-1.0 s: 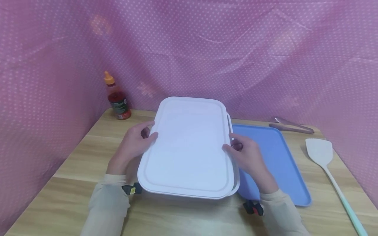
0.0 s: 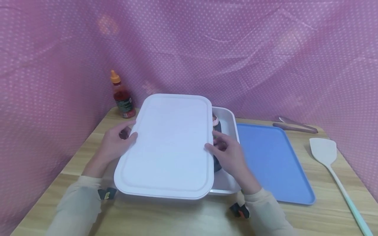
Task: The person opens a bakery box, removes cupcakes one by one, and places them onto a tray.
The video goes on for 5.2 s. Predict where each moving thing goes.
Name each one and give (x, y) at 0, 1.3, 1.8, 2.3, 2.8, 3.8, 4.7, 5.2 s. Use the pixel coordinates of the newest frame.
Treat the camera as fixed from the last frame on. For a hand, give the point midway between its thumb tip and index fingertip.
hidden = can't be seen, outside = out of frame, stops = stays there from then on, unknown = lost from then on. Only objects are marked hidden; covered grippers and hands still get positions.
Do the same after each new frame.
white rectangular box lid: (171, 142) (141, 148) (134, 150) (127, 153) (125, 154) (111, 159) (102, 163) (102, 165)
left hand: (133, 127) (105, 136) (97, 138) (92, 142) (90, 142) (77, 147) (67, 151) (68, 151)
right hand: (207, 138) (176, 148) (168, 150) (162, 153) (159, 154) (146, 159) (137, 168) (138, 172)

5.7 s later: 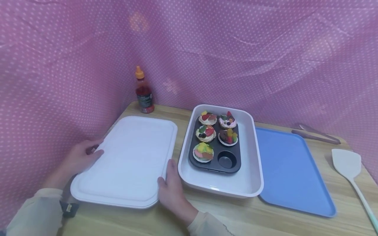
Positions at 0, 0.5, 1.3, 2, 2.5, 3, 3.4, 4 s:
white rectangular box lid: (133, 158) (139, 157) (144, 156) (147, 155) stops
left hand: (101, 145) (105, 150) (113, 148) (115, 146) (116, 146) (117, 142) (131, 135) (165, 129)
right hand: (163, 167) (166, 166) (161, 166) (163, 163) (163, 163) (154, 166) (151, 165) (179, 155)

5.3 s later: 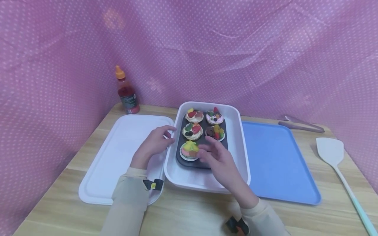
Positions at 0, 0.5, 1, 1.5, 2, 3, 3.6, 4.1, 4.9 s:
right hand: (200, 143) (206, 139) (210, 125) (209, 116) (196, 108) (193, 109) (192, 111) (189, 116) (189, 114)

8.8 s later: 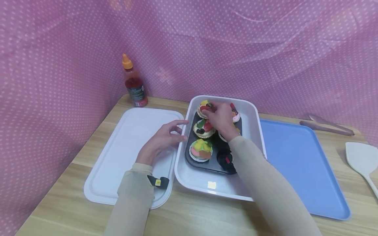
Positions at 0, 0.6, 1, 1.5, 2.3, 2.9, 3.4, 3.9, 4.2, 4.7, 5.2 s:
cream cupcake with strawberry and yellow fruit topping: (206, 109) (211, 105) (218, 104) (227, 105) (236, 107) (267, 98) (295, 102) (291, 111) (284, 116) (278, 121) (275, 124)
right hand: (202, 107) (208, 101) (214, 99) (223, 100) (234, 103) (265, 94) (293, 97) (289, 107) (282, 112) (276, 117) (272, 121)

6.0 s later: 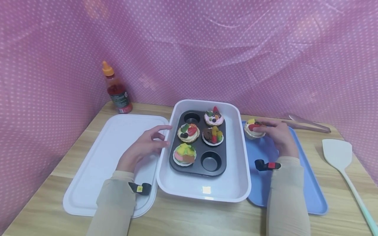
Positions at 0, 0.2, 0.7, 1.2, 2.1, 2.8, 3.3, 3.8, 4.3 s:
right hand: (252, 125) (252, 125) (252, 123) (253, 122) (265, 107) (263, 99) (237, 99) (214, 101) (210, 103)

